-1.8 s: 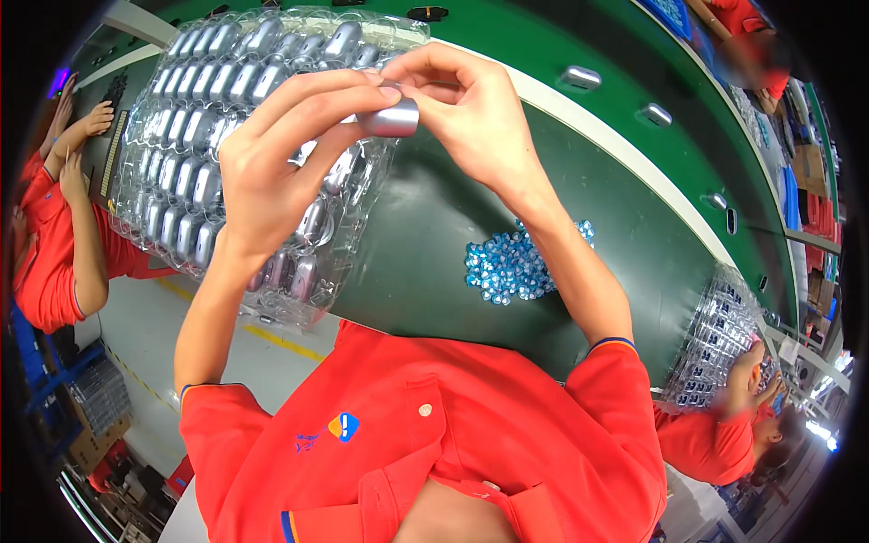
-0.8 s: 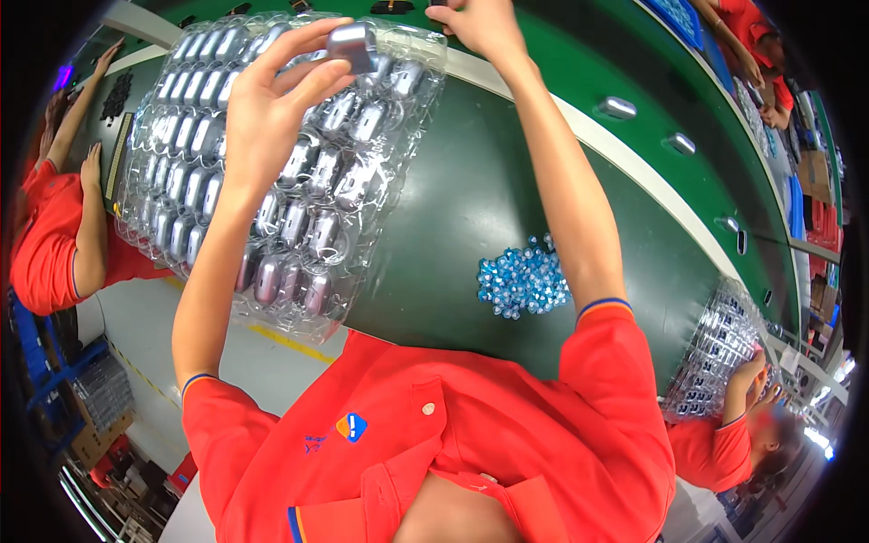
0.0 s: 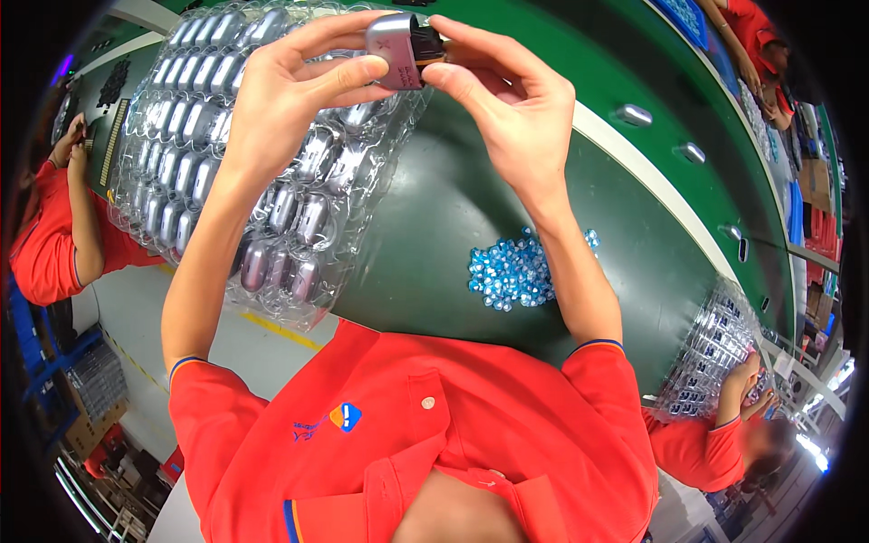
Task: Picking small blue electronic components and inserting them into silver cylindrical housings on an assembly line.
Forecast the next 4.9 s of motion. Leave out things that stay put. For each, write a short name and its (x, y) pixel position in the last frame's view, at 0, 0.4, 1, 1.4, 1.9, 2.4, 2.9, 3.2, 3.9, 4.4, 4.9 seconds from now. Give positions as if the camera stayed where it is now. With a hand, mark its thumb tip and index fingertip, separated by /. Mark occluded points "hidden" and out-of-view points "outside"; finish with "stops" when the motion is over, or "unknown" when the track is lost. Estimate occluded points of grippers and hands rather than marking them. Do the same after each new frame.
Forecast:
silver housing: (394, 52) (396, 55) (418, 110) (511, 101) (587, 103) (633, 109) stops
silver housing: hidden hidden hidden hidden hidden (489, 79) (488, 84) (478, 64) (444, 39) (460, 51) (471, 77)
black plastic insert: (426, 45) (430, 48) (439, 108) hidden hidden hidden hidden hidden hidden hidden hidden
black plastic insert: outside outside outside outside outside outside outside outside (476, 43) (486, 51) (488, 80)
left hand: (366, 62)/(370, 22) (380, 65)/(382, 25) (396, 109)/(411, 62) (273, 14)/outside (337, 3)/outside (472, 93)/(493, 60) (476, 89)/(500, 63) (468, 73)/(489, 45) (431, 45)/(437, 9) (447, 57)/(449, 20) (429, 80)/(450, 39)
right hand: (434, 73)/(436, 27) (438, 72)/(443, 24) (447, 97)/(390, 88) (568, 55)/(577, 27) (556, 226)/(558, 211) (520, 96)/(514, 89) (494, 81)/(483, 73) (496, 72)/(482, 57) (486, 68)/(489, 24) (498, 70)/(505, 37) (514, 86)/(445, 56)

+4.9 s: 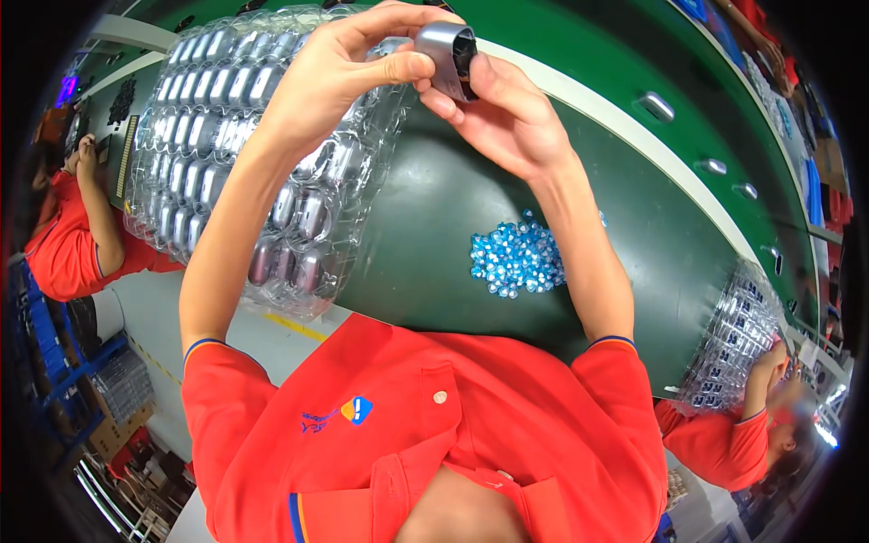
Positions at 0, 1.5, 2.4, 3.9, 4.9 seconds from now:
silver housing: (444, 60) (712, 186) stops
silver housing: hidden (446, 62) (471, 55) (424, 31) (450, 62)
black plastic insert: hidden (499, 23) (499, 23) (595, 63) (474, 68)
left hand: (404, 68)/(423, 27) (437, 68)/(443, 33) (451, 64)/(471, 30) (401, 40)/(405, 4) (415, 64)/(421, 21)
right hand: (480, 60)/(416, 43) (521, 153)/(509, 136) (482, 57)/(476, 46) (590, 68)/(601, 54) (486, 59)/(447, 36)

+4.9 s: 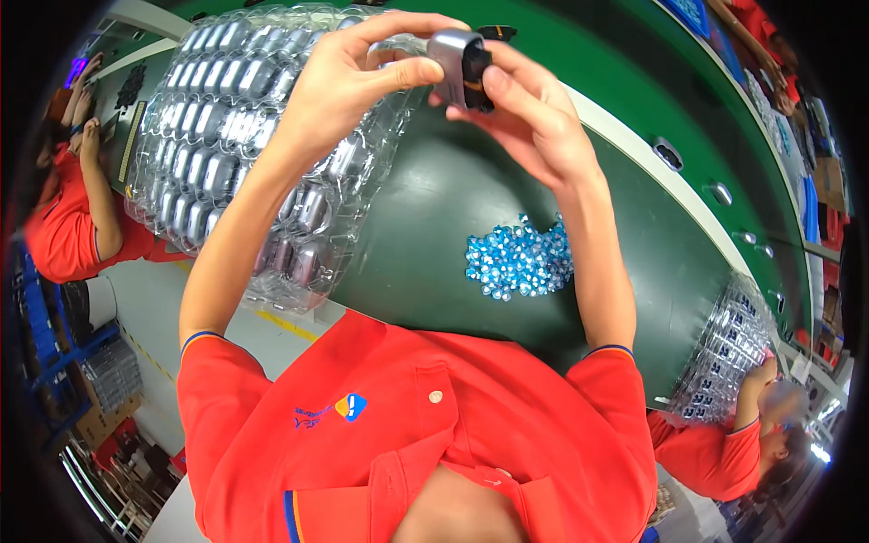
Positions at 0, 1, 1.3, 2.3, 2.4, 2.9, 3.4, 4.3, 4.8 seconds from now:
silver housing: (454, 67) (641, 113) (685, 137) stops
silver housing: hidden (239, 39) (367, 48) (440, 73) (442, 72) (479, 67) (497, 82) (478, 47) (492, 66)
black plastic insert: (497, 33) (497, 33) (497, 33) (497, 33) (497, 33) (497, 33) (497, 33) (512, 50) (514, 78)
left hand: (420, 67)/(428, 26) (246, 57)/(236, 33) (354, 46)/(362, 12) (429, 69)/(437, 42) (431, 69)/(439, 44) (457, 75)/(466, 36) (473, 88)/(493, 56) (458, 51)/(460, 17) (460, 61)/(467, 22)
right hand: (488, 65)/(452, 42) (527, 211)/(529, 195) (522, 222)/(533, 219) (575, 174)/(589, 173) (581, 178)/(591, 177) (499, 87)/(494, 78) (504, 83)/(494, 71) (505, 74)/(523, 34) (525, 57)/(498, 41)

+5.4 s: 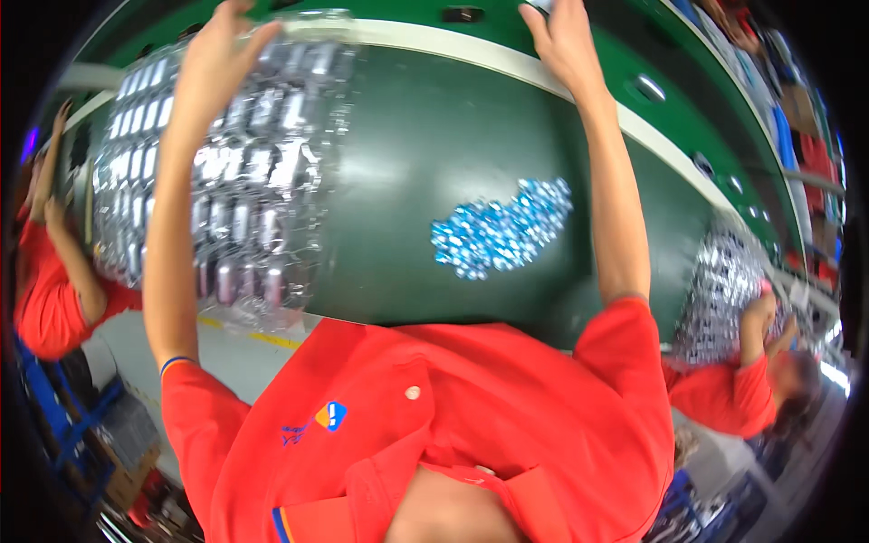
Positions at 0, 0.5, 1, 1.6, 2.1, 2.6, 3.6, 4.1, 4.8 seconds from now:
silver housing: (540, 4) hidden hidden (669, 132) stops
silver housing: hidden (258, 18) (415, 43) (434, 53) (410, 37) (384, 27) (423, 55) (502, 44) (585, 46)
black plastic insert: (462, 15) (462, 15) (462, 15) hidden hidden (457, 11) (441, 53) hidden hidden
left hand: (270, 26)/(253, 3) (258, 27)/(241, 4) (400, 47)/(408, 16) (422, 63)/(441, 24) (396, 53)/(405, 17) (372, 37)/(379, 1) (384, 92)/(404, 46) (164, 102)/(152, 83) (312, 40)/(320, 5)
right hand: (534, 3)/outside (568, 170)/(564, 155) (522, 67)/(510, 59) (452, 63)/(461, 31) (513, 31)/(517, 31) (460, 34)/outside (424, 66)/(381, 38) (546, 31)/(557, 3) (502, 141)/(497, 127)

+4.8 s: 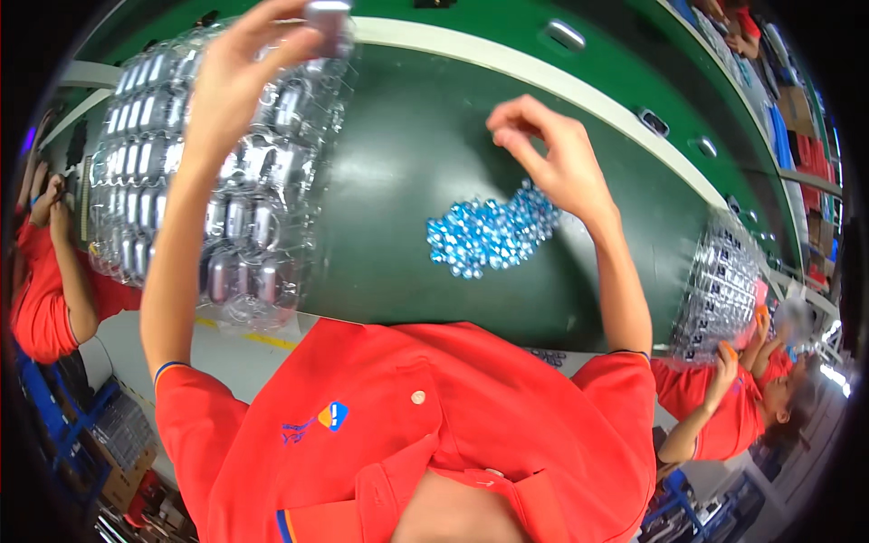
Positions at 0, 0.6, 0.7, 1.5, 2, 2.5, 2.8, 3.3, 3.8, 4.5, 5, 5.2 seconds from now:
silver housing: (327, 26) (397, 41) (404, 49) (355, 18) (356, 27) (361, 26) (381, 37) (396, 28) (462, 22) (587, 37) stops
silver housing: hidden hidden hidden hidden hidden hidden hidden hidden (131, 100) (338, 46) (364, 33) (371, 42)
black plastic insert: outside outside outside (475, 11) (395, 11) (399, 13) (400, 35) hidden hidden hidden hidden hidden
left hand: (306, 36)/(315, 2) (374, 53)/(386, 22) (378, 54)/(392, 24) (343, 35)/(348, 0) (337, 38)/(341, 3) (341, 39)/(343, 5) (344, 47)/(341, 12) (308, 44)/outside (142, 107)/(129, 98) (317, 55)/(328, 22) (354, 53)/(353, 9) (361, 59)/(368, 22)
right hand: (497, 137)/(492, 122) (415, 45)/(411, 38) (418, 46)/(414, 39) (493, 20)/(510, 16) (413, 40)/outside (402, 44)/(408, 6) (417, 38)/(397, 15) (404, 45)/(399, 22) (548, 101)/(544, 83) (498, 140)/(491, 127) (408, 39)/(402, 29) (397, 52)/(389, 37)

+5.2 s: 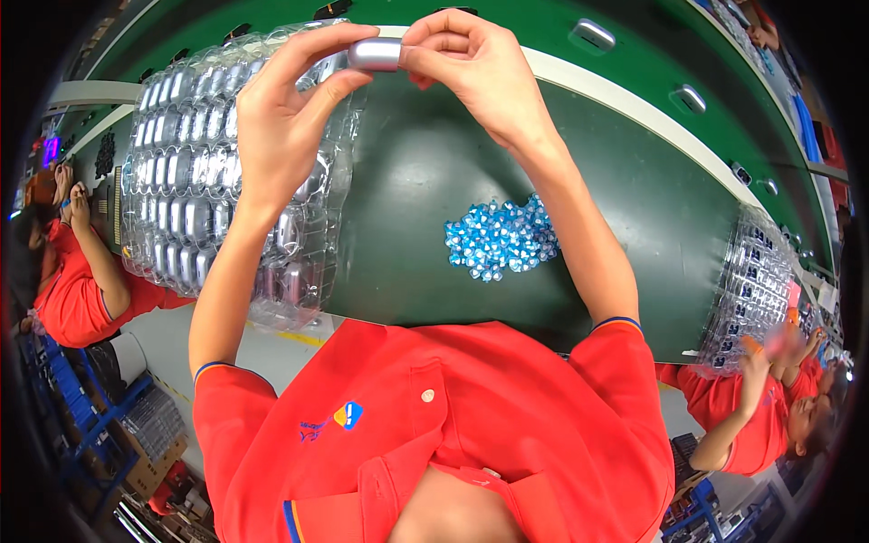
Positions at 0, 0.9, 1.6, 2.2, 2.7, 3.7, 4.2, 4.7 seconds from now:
silver housing: (375, 54) (327, 59) (326, 48) (324, 50) (360, 73) (523, 51) (598, 58) (598, 58)
silver housing: hidden hidden hidden hidden hidden hidden (224, 116) (299, 147)
black plastic insert: (439, 9) (460, 1) (364, 30) (357, 37) (392, 58) hidden hidden hidden
left hand: (364, 72)/(366, 36) (319, 68)/(322, 36) (314, 60)/(312, 25) (314, 60)/(312, 22) (340, 95)/(343, 46) (157, 168)/(146, 151) (213, 123)/(209, 92) (273, 158)/(275, 112)
right hand: (403, 61)/(396, 47) (459, 9)/outside (365, 58)/(370, 17) (369, 56)/(367, 22) (364, 79)/(332, 69) (566, 163)/(562, 153) (568, 181)/(571, 173) (544, 73)/(535, 72)

